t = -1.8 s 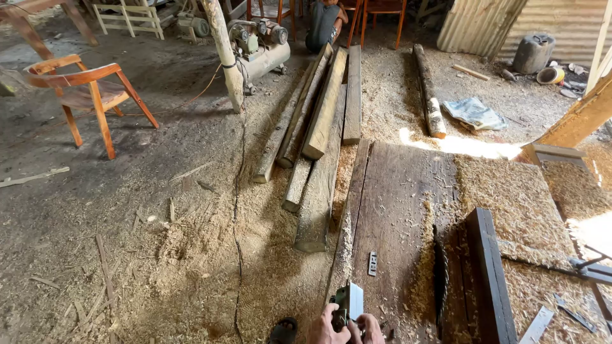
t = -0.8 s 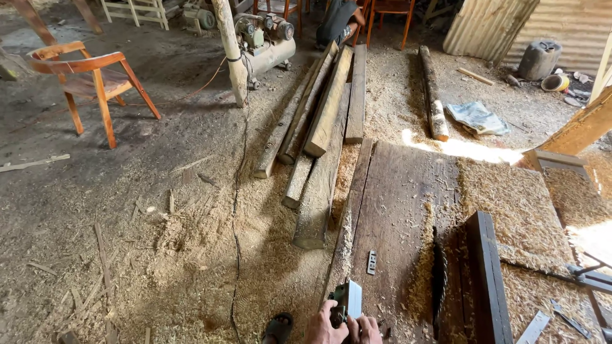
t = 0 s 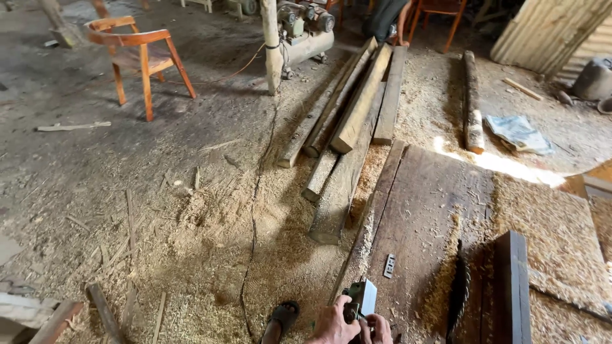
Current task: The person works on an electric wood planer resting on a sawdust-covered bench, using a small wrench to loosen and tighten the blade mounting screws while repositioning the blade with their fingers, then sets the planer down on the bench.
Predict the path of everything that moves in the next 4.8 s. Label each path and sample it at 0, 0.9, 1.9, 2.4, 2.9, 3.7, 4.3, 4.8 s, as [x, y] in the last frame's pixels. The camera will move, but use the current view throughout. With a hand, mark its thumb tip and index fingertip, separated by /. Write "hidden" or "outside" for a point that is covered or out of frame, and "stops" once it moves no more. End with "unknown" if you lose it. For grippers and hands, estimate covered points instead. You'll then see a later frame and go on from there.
green and silver electric planer: [361, 306] [361, 305] [366, 306] [366, 310] [359, 315] [357, 317] stops

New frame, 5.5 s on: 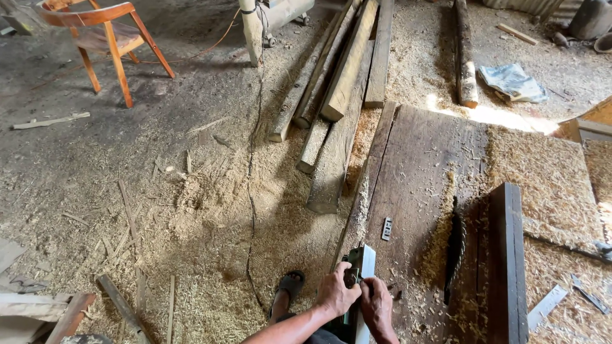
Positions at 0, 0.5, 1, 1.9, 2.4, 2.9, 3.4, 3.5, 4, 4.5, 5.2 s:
green and silver electric planer: [361, 287] [357, 295] [360, 302] [358, 296] stops
right hand: [363, 283]/[367, 281] [360, 283]/[364, 286] [365, 293]/[366, 290] [361, 283]/[363, 282] [360, 286]/[361, 287] [418, 325]/[423, 330] [418, 325]/[418, 327] [424, 327]/[421, 324] [417, 333]/[415, 326] [416, 330]/[417, 320] [414, 333]/[414, 332]

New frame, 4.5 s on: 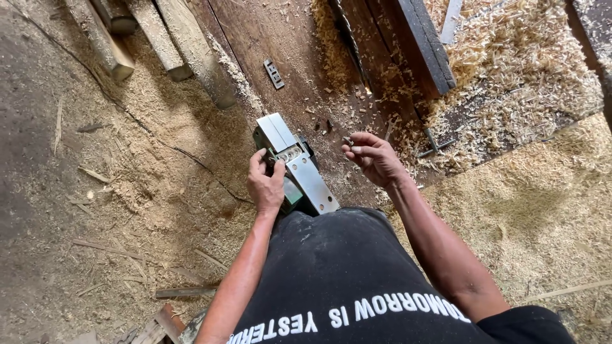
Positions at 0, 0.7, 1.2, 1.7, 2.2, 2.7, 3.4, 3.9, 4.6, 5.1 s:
small dark blade screw: [347, 140] [359, 141] [330, 125] [327, 126] stops
small dark blade screw: [329, 125] [329, 125] [339, 136] [348, 146] [357, 156] [298, 150] stops
right hand: [356, 144]/[352, 135] [361, 140]/[362, 139] [334, 128]/[333, 128] [320, 107]/[322, 109] [362, 149]/[365, 145] [302, 150]/[300, 149] [295, 147]/[293, 146] [301, 144]/[298, 146] [320, 138]/[316, 139] [301, 150]/[301, 151]

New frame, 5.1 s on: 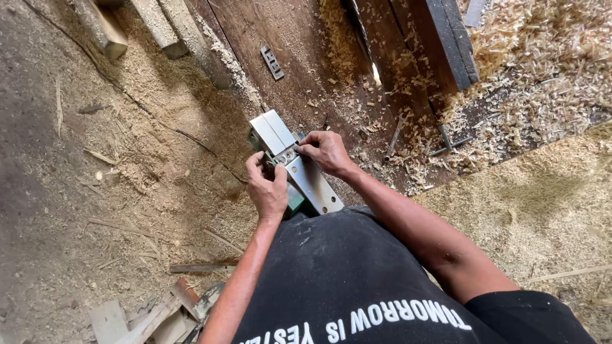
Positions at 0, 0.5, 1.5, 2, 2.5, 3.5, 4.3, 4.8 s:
right hand: [300, 147]/[300, 147] [299, 142]/[304, 145] [300, 147]/[303, 146] [298, 131]/[316, 153] [299, 143]/[310, 146] [296, 141]/[310, 145] [300, 148]/[304, 143] [302, 149]/[306, 146]

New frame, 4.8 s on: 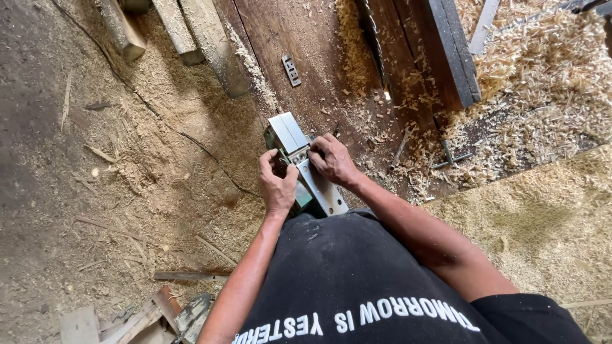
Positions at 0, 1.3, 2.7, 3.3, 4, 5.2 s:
right hand: [310, 153]/[314, 151] [309, 152]/[309, 145] [296, 154]/[299, 150] [293, 158]/[298, 154] [304, 153]/[308, 154] [298, 165]/[297, 160]

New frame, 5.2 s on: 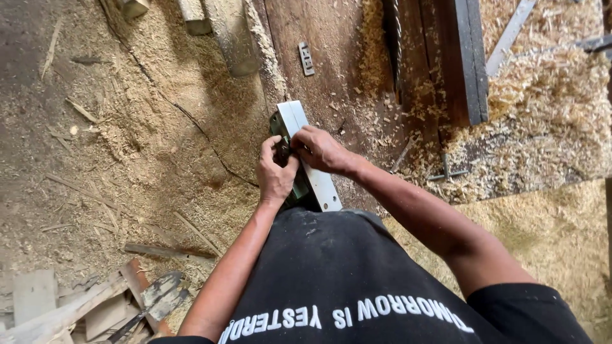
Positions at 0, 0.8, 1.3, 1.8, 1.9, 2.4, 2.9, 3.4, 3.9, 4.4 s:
small metal wrench: [402, 156] [402, 156] [403, 145] [337, 141] [329, 140] [320, 143] [315, 138] stops
left hand: [293, 153]/[279, 138] [299, 153]/[287, 133] [296, 155]/[285, 135] [294, 158]/[282, 141] [296, 159]/[283, 141] [297, 165]/[285, 143] [297, 165]/[284, 143] [299, 164]/[286, 144] [299, 163]/[286, 142] [294, 162]/[285, 142]
right hand: [296, 151]/[296, 146] [362, 169]/[361, 158] [398, 157]/[402, 164] [336, 152]/[337, 151] [323, 149]/[326, 150] [325, 127]/[325, 112] [321, 122]/[319, 115] [311, 128]/[312, 111] [305, 141]/[294, 136] [317, 121]/[318, 115]

